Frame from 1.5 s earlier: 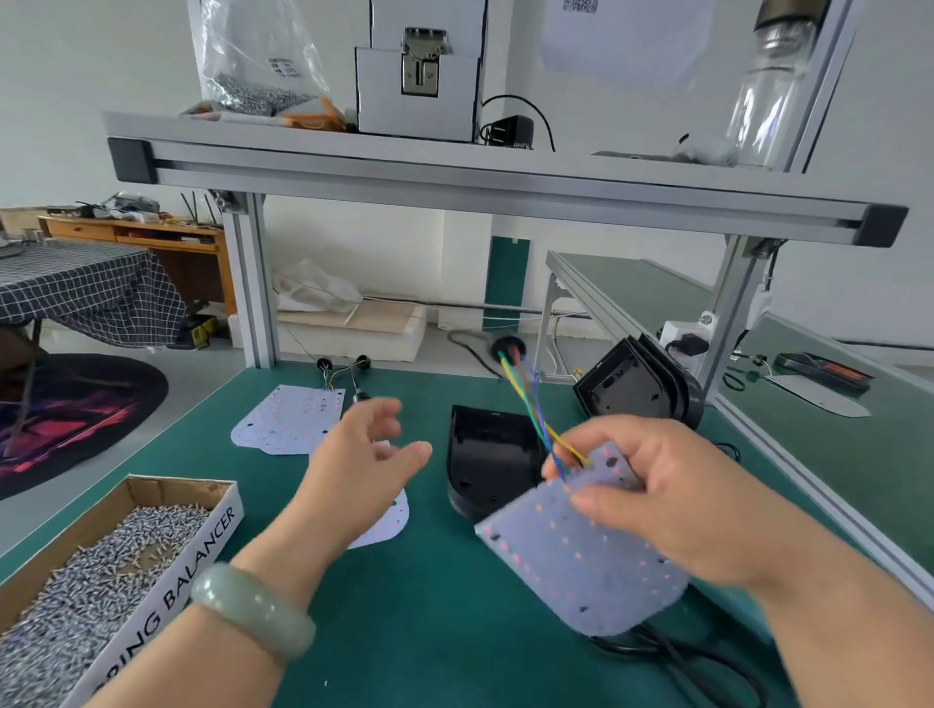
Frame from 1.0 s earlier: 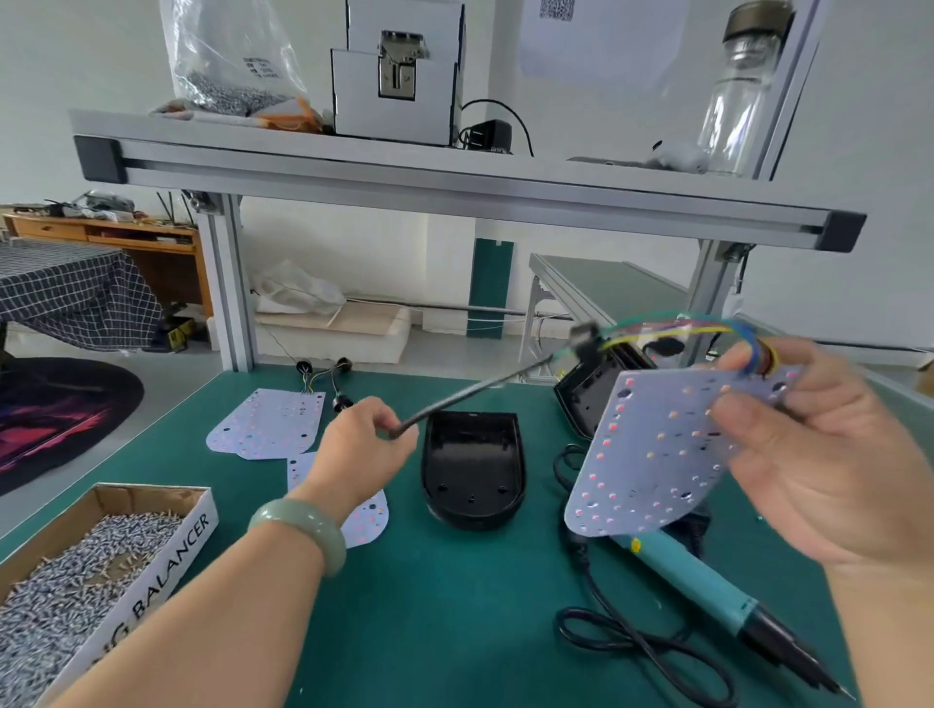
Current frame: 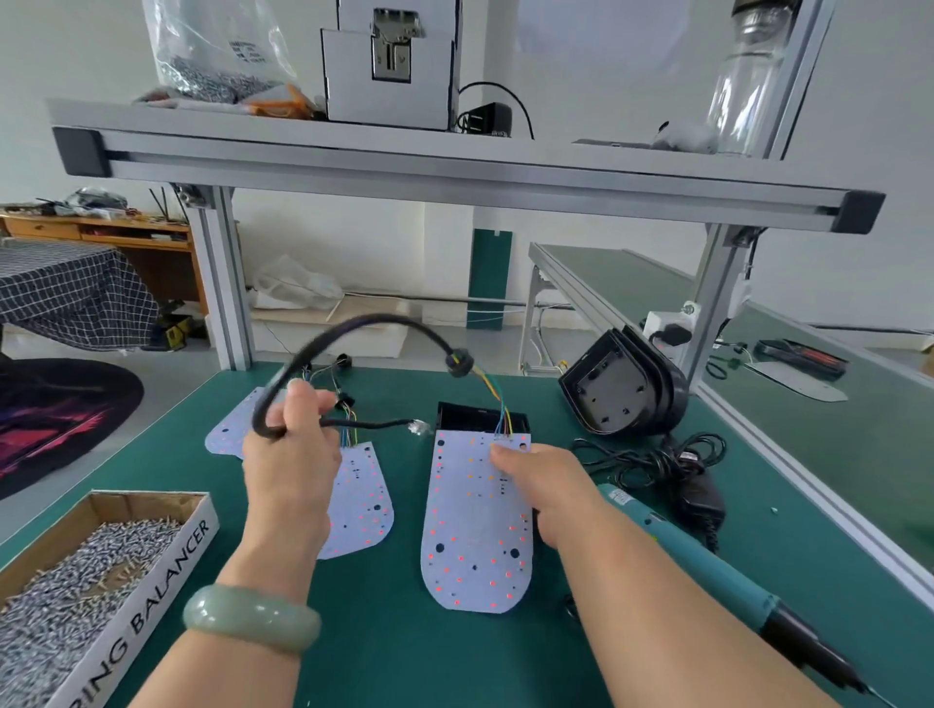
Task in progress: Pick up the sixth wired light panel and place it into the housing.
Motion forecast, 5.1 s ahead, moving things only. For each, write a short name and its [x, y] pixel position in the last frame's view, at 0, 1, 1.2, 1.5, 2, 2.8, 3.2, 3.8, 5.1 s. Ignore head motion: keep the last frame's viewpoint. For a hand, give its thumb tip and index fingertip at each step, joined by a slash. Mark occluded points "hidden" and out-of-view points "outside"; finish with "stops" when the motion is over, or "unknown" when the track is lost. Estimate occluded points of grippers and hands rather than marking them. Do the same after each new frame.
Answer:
white LED panel with black cable: [477, 518] [508, 519] [506, 519] [503, 515] [510, 508] [515, 510] [511, 505] [494, 519] [599, 455]
black plastic housing: [479, 423] [493, 426] [489, 423] [484, 414] [480, 411] [469, 418] [472, 419] [464, 430] [573, 373]
left hand: [304, 378]/[335, 407] [309, 388]/[338, 396] [330, 388]/[354, 401] [394, 361]/[409, 369] [421, 274]/[425, 309] [439, 256]/[444, 257] [454, 294]/[462, 304] [453, 351]/[464, 354] [285, 439]/[297, 442]
right hand: [489, 454]/[488, 466] [531, 453]/[522, 459] [529, 450]/[521, 457] [523, 451]/[518, 457] [525, 448]/[519, 459] [536, 446]/[528, 451] [539, 447]/[530, 444] [520, 453]/[512, 459] [627, 421]/[593, 403]

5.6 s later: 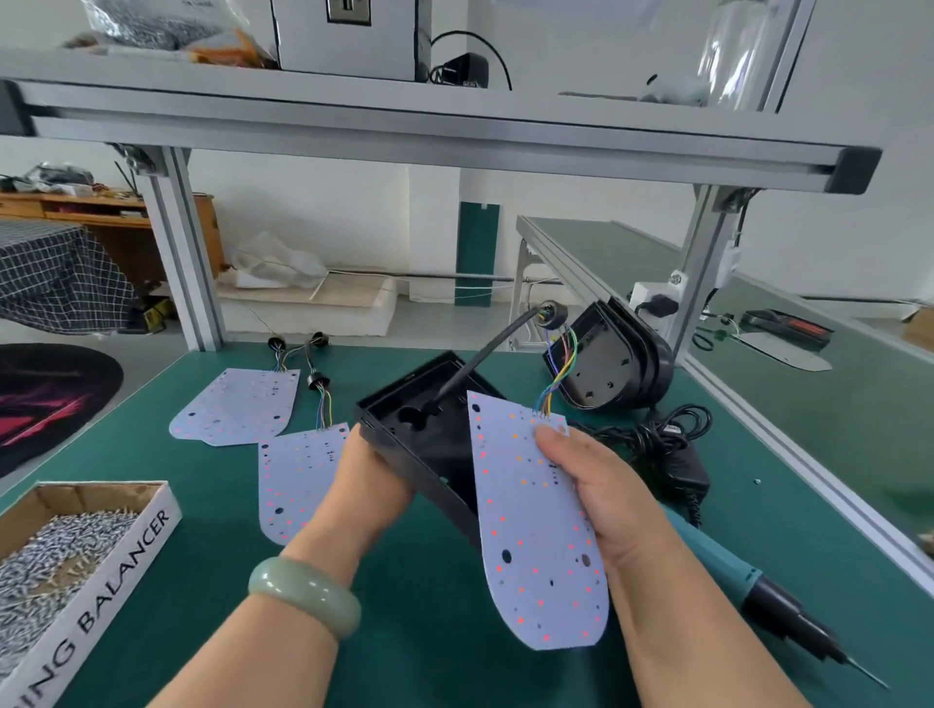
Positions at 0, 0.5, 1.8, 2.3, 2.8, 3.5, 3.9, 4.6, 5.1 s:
white LED panel with black cable: [534, 523] [535, 445] [376, 437] [411, 459] [446, 503] [399, 503] [385, 454] [435, 444] [437, 474]
black plastic housing: [438, 438] [519, 347] [456, 443] [484, 479] [459, 570] [440, 566] [413, 493] [452, 479] [478, 505]
left hand: [416, 438]/[442, 434] [441, 413]/[433, 393] [341, 416]/[381, 411] [384, 434]/[409, 436] [426, 471]/[433, 473] [382, 462]/[396, 475] [362, 426]/[400, 433] [405, 416]/[437, 424] [401, 444]/[416, 450]
right hand: [533, 438]/[506, 442] [579, 391]/[567, 388] [536, 360]/[546, 364] [493, 407]/[497, 408] [500, 421]/[500, 437] [454, 465]/[435, 476] [465, 417]/[449, 457] [489, 448]/[462, 422] [493, 387]/[489, 414]

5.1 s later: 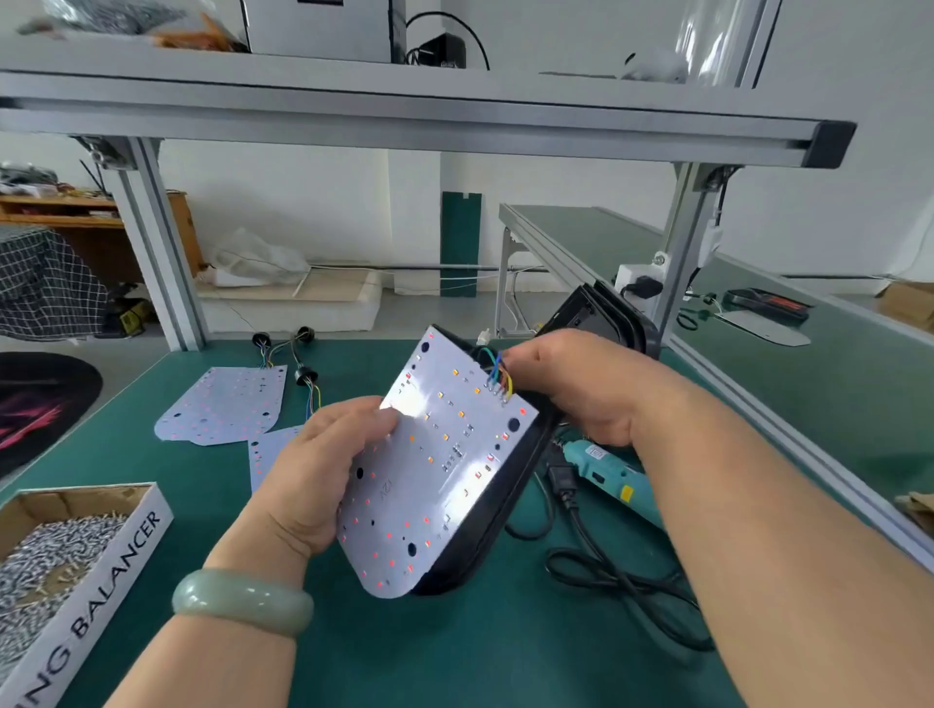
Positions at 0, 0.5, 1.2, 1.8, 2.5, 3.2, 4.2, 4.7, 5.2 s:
white LED panel with black cable: [432, 461] [429, 464] [360, 447] [386, 445] [428, 472] [426, 481] [433, 509] [386, 459] [416, 464]
black plastic housing: [474, 489] [453, 496] [427, 461] [438, 457] [453, 440] [460, 463] [452, 502] [415, 467] [436, 478]
left hand: [395, 432]/[410, 438] [385, 418]/[395, 440] [339, 400]/[378, 432] [344, 408]/[376, 410] [410, 428]/[432, 419] [423, 453]/[416, 456] [448, 472]/[445, 471] [355, 394]/[391, 417] [397, 396]/[406, 434]
right hand: [484, 373]/[482, 399] [492, 382]/[494, 391] [455, 400]/[436, 390] [432, 341]/[420, 334] [460, 381]/[476, 391] [471, 395]/[463, 406] [498, 443]/[507, 441] [459, 421]/[441, 415] [496, 453]/[484, 466]

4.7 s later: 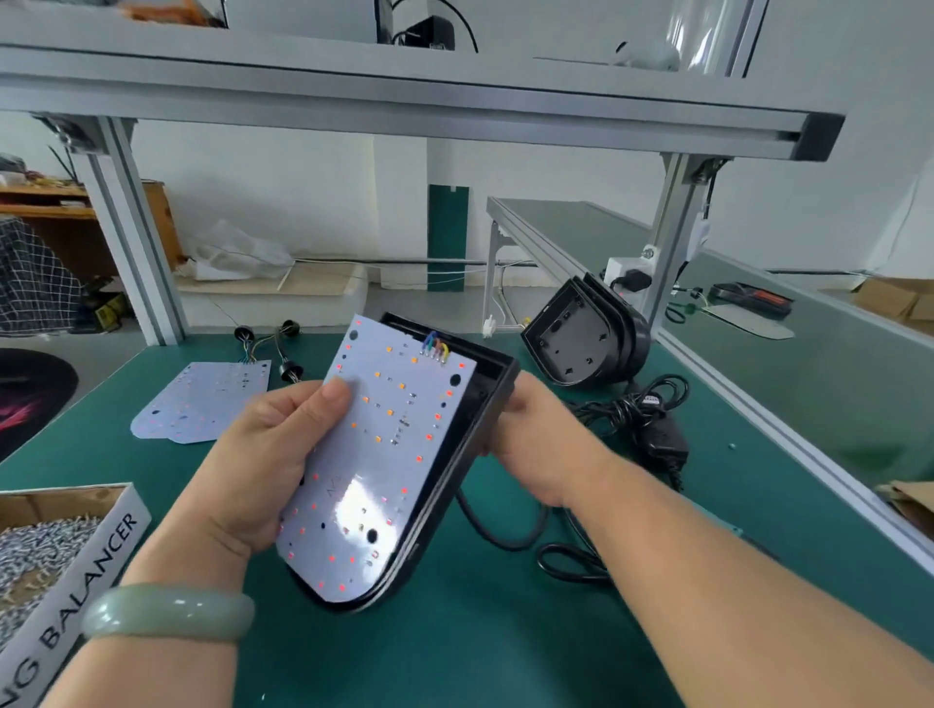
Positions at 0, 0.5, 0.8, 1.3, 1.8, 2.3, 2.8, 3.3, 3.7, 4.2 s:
white LED panel with black cable: [375, 457] [407, 461] [398, 465] [417, 465] [454, 459] [466, 445] [466, 444] [448, 472] hidden hidden
black plastic housing: [406, 464] [427, 475] [421, 473] [439, 467] [470, 456] [469, 443] [469, 443] [448, 473] [408, 368] [405, 395]
left hand: [343, 390]/[380, 413] [386, 392]/[396, 430] [394, 413]/[406, 391] [391, 384]/[406, 381] [431, 405]/[398, 344] [453, 437]/[422, 382] [444, 437]/[439, 425] [413, 378]/[411, 384] [481, 379]/[449, 364] [383, 373]/[373, 354]
right hand: [451, 417]/[432, 411] [487, 449]/[476, 462] [474, 437]/[445, 443] [490, 427]/[470, 412] [493, 389]/[504, 378] [512, 376]/[511, 364] [506, 381]/[518, 359] [492, 382]/[486, 370] [414, 446]/[421, 370] [455, 383]/[443, 410]

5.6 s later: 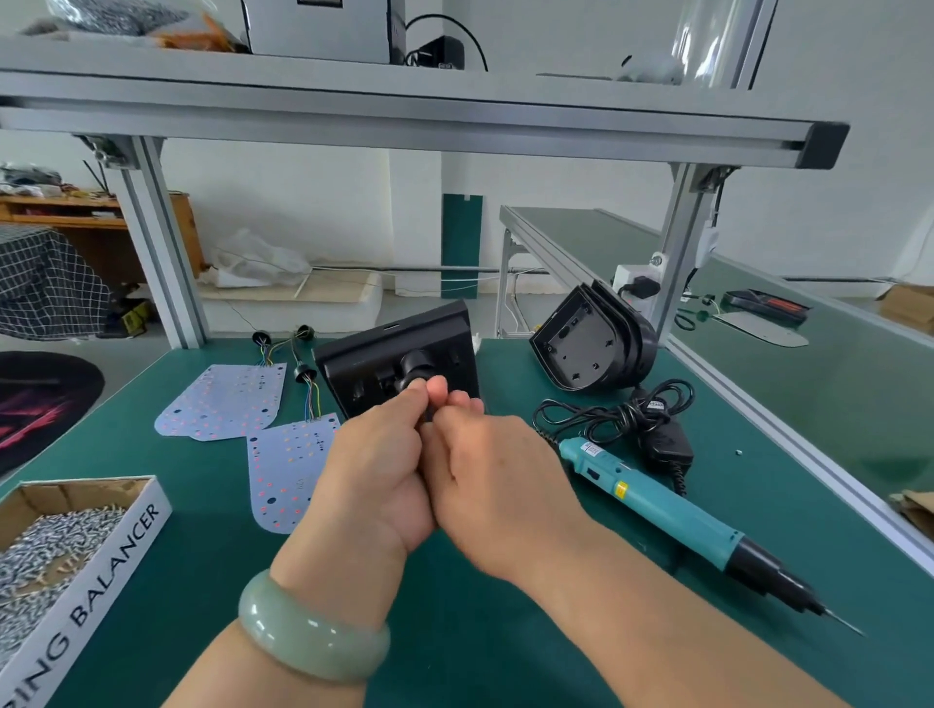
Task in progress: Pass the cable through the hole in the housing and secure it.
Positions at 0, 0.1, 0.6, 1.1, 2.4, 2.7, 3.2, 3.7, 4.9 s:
black plastic housing: [401, 377] [401, 376] [424, 388] [429, 404] [444, 410] [446, 408] [449, 409] [451, 409] [485, 385]
left hand: [434, 378]/[447, 392] [436, 377]/[452, 390] [431, 406]/[383, 328] [423, 398]/[403, 397] [446, 422]/[444, 411] [452, 424]/[450, 419] [451, 429]/[452, 424] [458, 428]/[450, 422] [496, 445]/[490, 382]
right hand: [416, 420]/[441, 461] [424, 423]/[453, 463] [497, 379]/[476, 392] [466, 347]/[464, 327] [489, 365]/[486, 336] [480, 363]/[491, 329] [489, 359]/[491, 332] [495, 360]/[488, 326] [538, 312]/[510, 364]

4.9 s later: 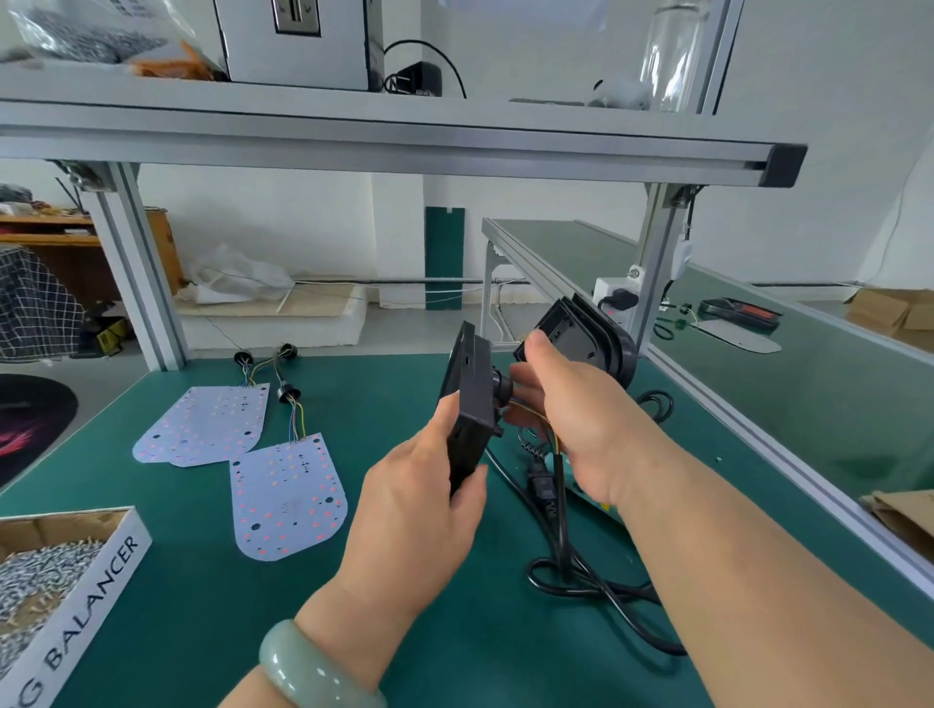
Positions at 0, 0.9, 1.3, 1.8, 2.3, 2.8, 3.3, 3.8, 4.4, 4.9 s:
white LED panel with black cable: hidden hidden hidden hidden hidden hidden hidden [457, 474] [357, 406] [389, 471]
black plastic housing: [470, 404] [434, 434] [428, 388] [438, 459] [470, 468] [470, 465] [469, 474] [463, 464] [349, 404] [386, 471]
left hand: [482, 464]/[475, 401] [435, 427]/[433, 410] [472, 441]/[468, 414] [410, 465]/[423, 356] [409, 456]/[446, 407] [427, 462]/[459, 418] [419, 484]/[451, 434] [437, 477]/[428, 393] [352, 419]/[356, 392] [375, 467]/[383, 463]
right hand: [520, 332]/[494, 382] [504, 357]/[486, 358] [383, 437]/[401, 385] [468, 467]/[451, 415] [484, 467]/[466, 409] [471, 467]/[461, 416] [469, 480]/[448, 437] [479, 455]/[484, 415] [466, 517]/[473, 501] [599, 402]/[568, 410]

